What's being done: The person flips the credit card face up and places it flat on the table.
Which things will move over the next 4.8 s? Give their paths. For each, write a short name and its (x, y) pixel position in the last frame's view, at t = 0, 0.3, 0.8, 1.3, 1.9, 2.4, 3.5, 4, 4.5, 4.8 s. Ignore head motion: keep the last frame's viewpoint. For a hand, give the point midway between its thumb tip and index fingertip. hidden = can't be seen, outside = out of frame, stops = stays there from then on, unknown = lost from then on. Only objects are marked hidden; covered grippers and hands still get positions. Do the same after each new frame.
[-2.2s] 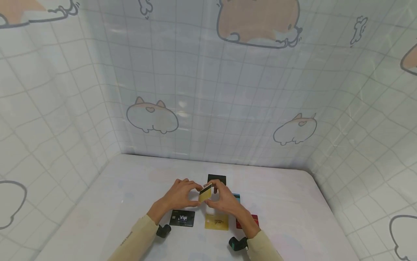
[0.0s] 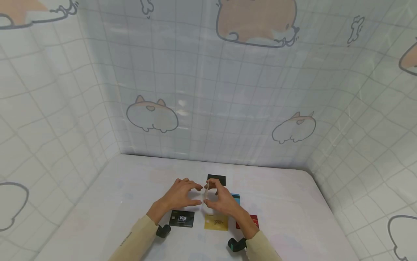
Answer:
gold credit card: (207, 191) (207, 191) (206, 193) (206, 194) (205, 198) (205, 200) (205, 197) (202, 196) stops

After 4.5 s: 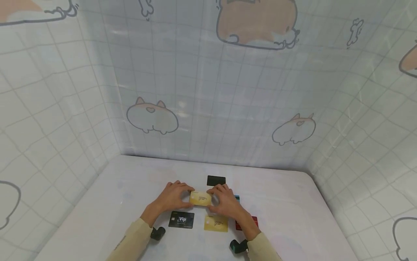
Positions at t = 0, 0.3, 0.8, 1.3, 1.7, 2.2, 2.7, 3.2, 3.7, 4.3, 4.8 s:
left hand: (188, 200) (188, 200) (187, 202) (187, 202) (187, 203) (186, 204) (186, 203) (187, 201) (198, 195) (211, 201) (218, 204)
right hand: (201, 201) (201, 202) (201, 203) (201, 203) (201, 204) (201, 205) (201, 206) (201, 204) (207, 199) (214, 199) (224, 201)

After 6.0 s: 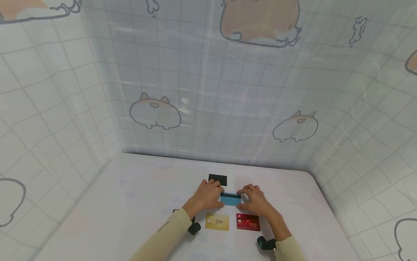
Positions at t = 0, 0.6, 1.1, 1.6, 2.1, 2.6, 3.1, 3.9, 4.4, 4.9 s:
blue credit card: (231, 199) (228, 189) (230, 188) (231, 188) (233, 191) (234, 193) (231, 201) (221, 217) (239, 236) (247, 232)

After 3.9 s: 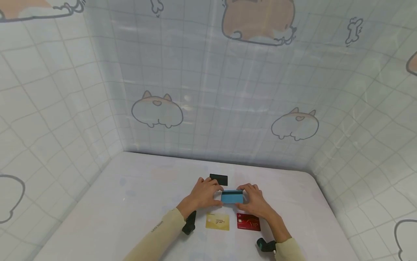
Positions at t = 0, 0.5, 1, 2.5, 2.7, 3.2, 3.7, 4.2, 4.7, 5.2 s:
left hand: (217, 199) (220, 203) (221, 202) (223, 197) (224, 197) (223, 199) (223, 198) (225, 197) (225, 201) (224, 205)

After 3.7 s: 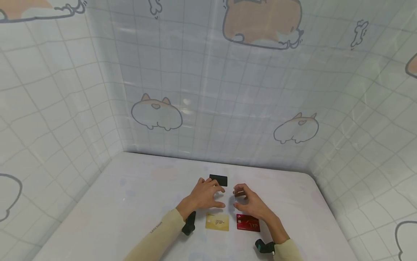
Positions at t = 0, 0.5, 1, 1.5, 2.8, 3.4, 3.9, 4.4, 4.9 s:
blue credit card: (235, 198) (235, 195) (235, 200) (234, 206) (231, 207) (229, 209) (228, 212) stops
left hand: (219, 201) (221, 200) (220, 204) (220, 208) (216, 209) (214, 211) stops
right hand: (229, 199) (229, 197) (227, 204) (224, 209) (226, 211) (227, 213) (225, 217) stops

